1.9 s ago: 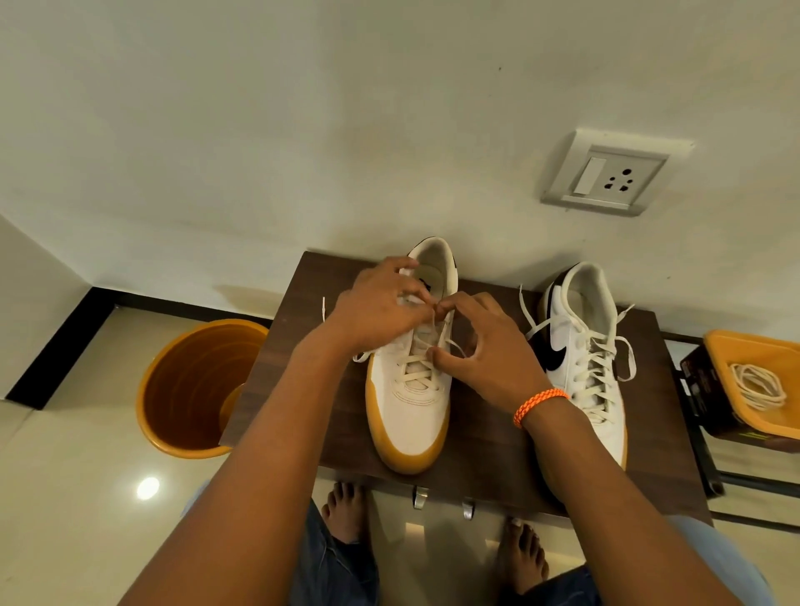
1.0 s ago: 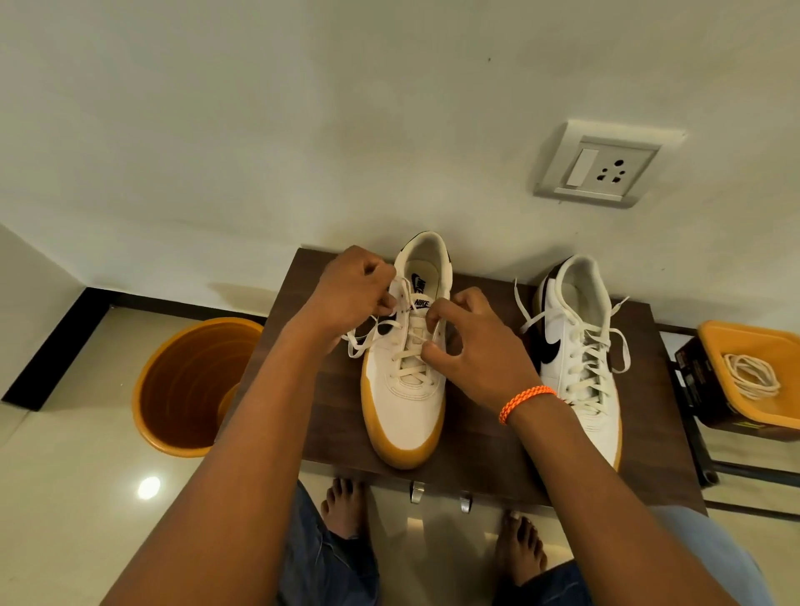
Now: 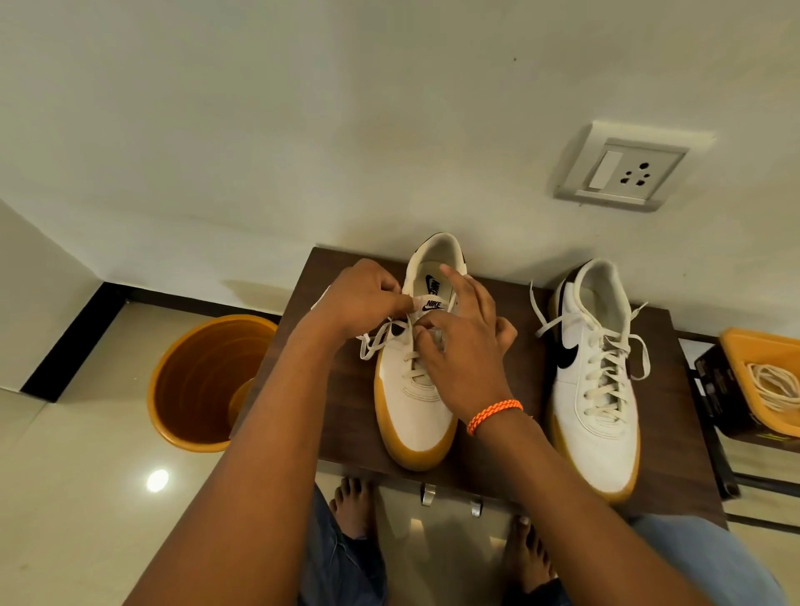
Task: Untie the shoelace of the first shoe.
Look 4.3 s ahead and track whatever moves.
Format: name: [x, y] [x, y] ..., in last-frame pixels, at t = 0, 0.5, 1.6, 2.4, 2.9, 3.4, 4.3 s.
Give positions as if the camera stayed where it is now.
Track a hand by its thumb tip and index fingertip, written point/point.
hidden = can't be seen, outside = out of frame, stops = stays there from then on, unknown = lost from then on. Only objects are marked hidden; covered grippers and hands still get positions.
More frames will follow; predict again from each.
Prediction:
white flat shoelace: [410, 344] [420, 341] [424, 338] [424, 340] [418, 348] [437, 356] [436, 356]
left hand: [416, 303]/[394, 319] [421, 302]/[401, 316] [419, 303]/[402, 312] [417, 303]/[400, 314] [415, 304]/[399, 314] [427, 323]/[448, 325] [448, 345]/[453, 336]
right hand: [418, 330]/[410, 334] [437, 309]/[433, 305] [484, 291]/[480, 298] [491, 293]/[484, 300] [433, 322]/[433, 327] [487, 335]/[487, 347] [455, 317]/[449, 321]

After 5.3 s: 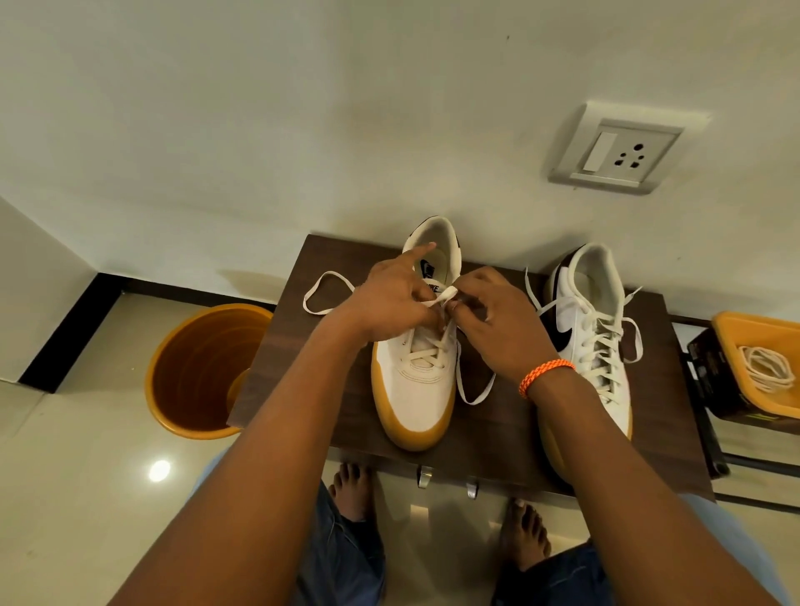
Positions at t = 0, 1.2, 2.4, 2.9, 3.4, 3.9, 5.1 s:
white flat shoelace: [432, 337] [431, 336] [431, 342] [431, 341] [384, 307] [359, 329] [419, 335]
left hand: [444, 324]/[449, 301] [448, 322]/[453, 275] [443, 335]/[439, 336] [442, 305]/[438, 286] [363, 218]/[366, 236] [340, 344]/[321, 328] [406, 305]/[397, 318]
right hand: [451, 300]/[442, 299] [454, 302]/[447, 304] [453, 301]/[446, 302] [453, 301]/[446, 303] [448, 307]/[440, 300] [447, 316]/[439, 292] [440, 300]/[434, 308]

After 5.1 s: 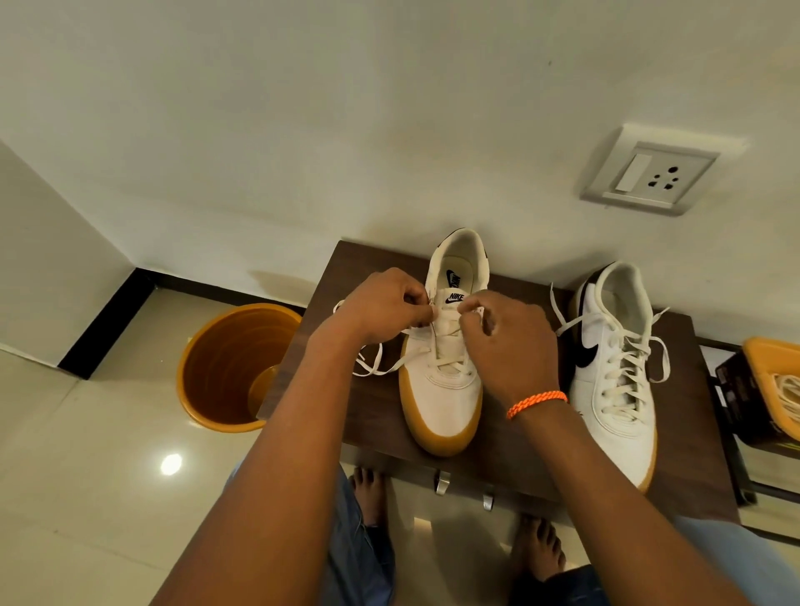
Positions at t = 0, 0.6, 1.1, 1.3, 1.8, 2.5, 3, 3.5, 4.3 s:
white flat shoelace: [446, 342] [451, 340] [450, 340] [448, 341] [449, 340] [450, 339] [432, 343] [462, 357] [463, 370]
left hand: [434, 313]/[425, 325] [433, 313]/[422, 323] [434, 310]/[420, 322] [433, 310]/[423, 321] [434, 310]/[424, 321] [435, 310]/[427, 320] [434, 313]/[427, 323] [449, 290]/[438, 298] [454, 350]/[459, 349]
right hand: [469, 309]/[462, 317] [500, 293]/[485, 299] [497, 294]/[491, 318] [498, 294]/[485, 289] [505, 288]/[498, 306] [484, 298]/[483, 317] [439, 331]/[441, 323] [524, 288]/[512, 298] [472, 367]/[462, 318]

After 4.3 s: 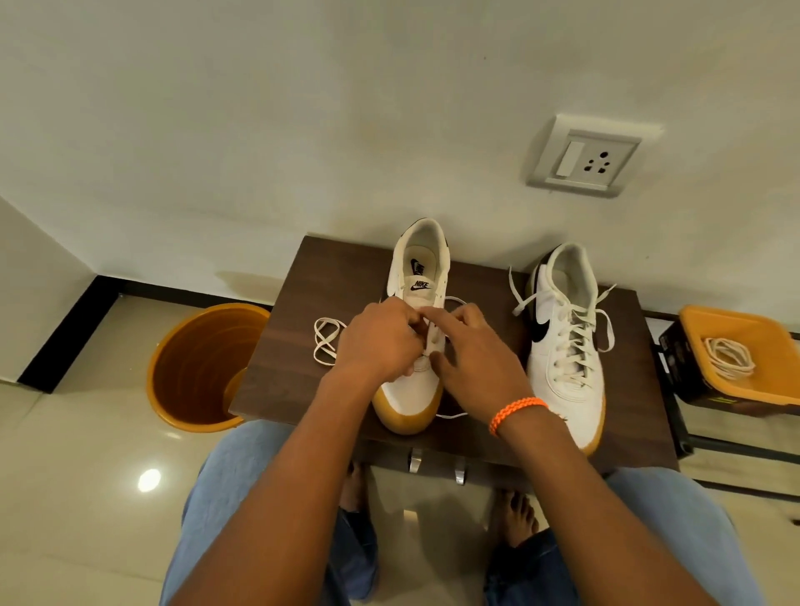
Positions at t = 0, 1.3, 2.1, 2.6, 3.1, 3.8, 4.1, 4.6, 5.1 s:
white flat shoelace: [425, 352] [426, 339] [425, 351] [427, 346] [428, 344] [431, 341] [436, 329] [433, 325] [431, 320]
left hand: [415, 334]/[420, 333] [423, 322]/[423, 331] [430, 335]/[434, 340] [436, 319]/[437, 330] [421, 329]/[432, 332] [439, 325]/[439, 328] [441, 338]/[438, 348] [431, 317]/[428, 330] [437, 337]/[428, 347]
right hand: [433, 349]/[421, 302] [426, 348]/[433, 308] [426, 346]/[431, 309] [428, 348]/[435, 308] [427, 344]/[433, 309] [432, 346]/[440, 306] stops

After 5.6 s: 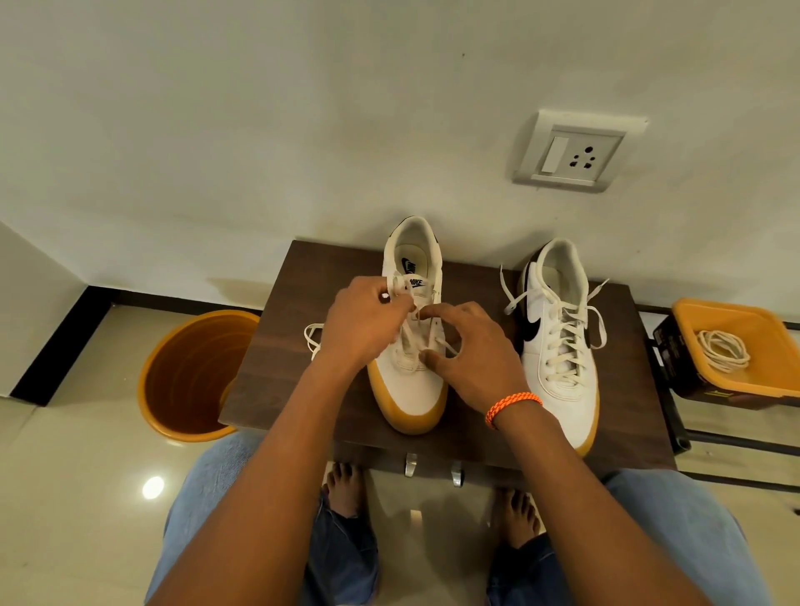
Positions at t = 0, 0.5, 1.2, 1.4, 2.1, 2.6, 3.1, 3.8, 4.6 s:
white flat shoelace: [411, 327] [418, 319] [418, 319] [419, 322] [378, 259] [318, 348] [305, 355] [374, 356] [399, 351]
left hand: [409, 294]/[413, 308] [421, 326]/[413, 332] [416, 327]/[413, 341] [418, 329]/[414, 341] [380, 253]/[386, 270] [297, 332]/[283, 359] [295, 355]/[290, 381] [340, 333]/[325, 300] [393, 312]/[380, 327]
right hand: [419, 349]/[423, 308] [419, 348]/[424, 309] [421, 348]/[425, 305] [421, 347]/[423, 305] [409, 348]/[398, 299] [399, 333]/[383, 322] [337, 357]/[304, 332] [457, 279]/[456, 272] [408, 328]/[400, 324]

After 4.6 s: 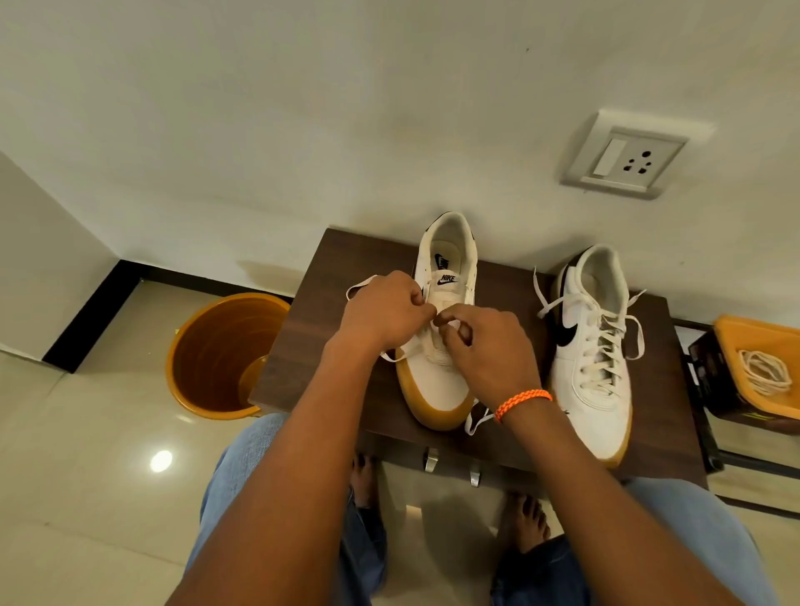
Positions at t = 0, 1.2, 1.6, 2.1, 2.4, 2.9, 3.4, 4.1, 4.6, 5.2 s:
white flat shoelace: [432, 345] [449, 350] [428, 345] [450, 338] [428, 344] [450, 346] [446, 346] [434, 342] [502, 351] [460, 357]
left hand: [428, 306]/[414, 320] [423, 308]/[411, 320] [424, 309]/[416, 321] [423, 309]/[412, 319] [425, 309]/[417, 320] [425, 309]/[413, 318] [423, 306]/[410, 317] [422, 306]/[408, 316] [424, 305]/[412, 314] [442, 336]/[455, 338]
right hand: [444, 323]/[435, 318] [478, 310]/[486, 329] [436, 324]/[432, 325] [505, 307]/[503, 313] [439, 326]/[434, 325] [486, 316]/[496, 325] [469, 317]/[477, 332] [461, 320]/[465, 334] [570, 298]/[576, 324] [475, 323]/[454, 301]

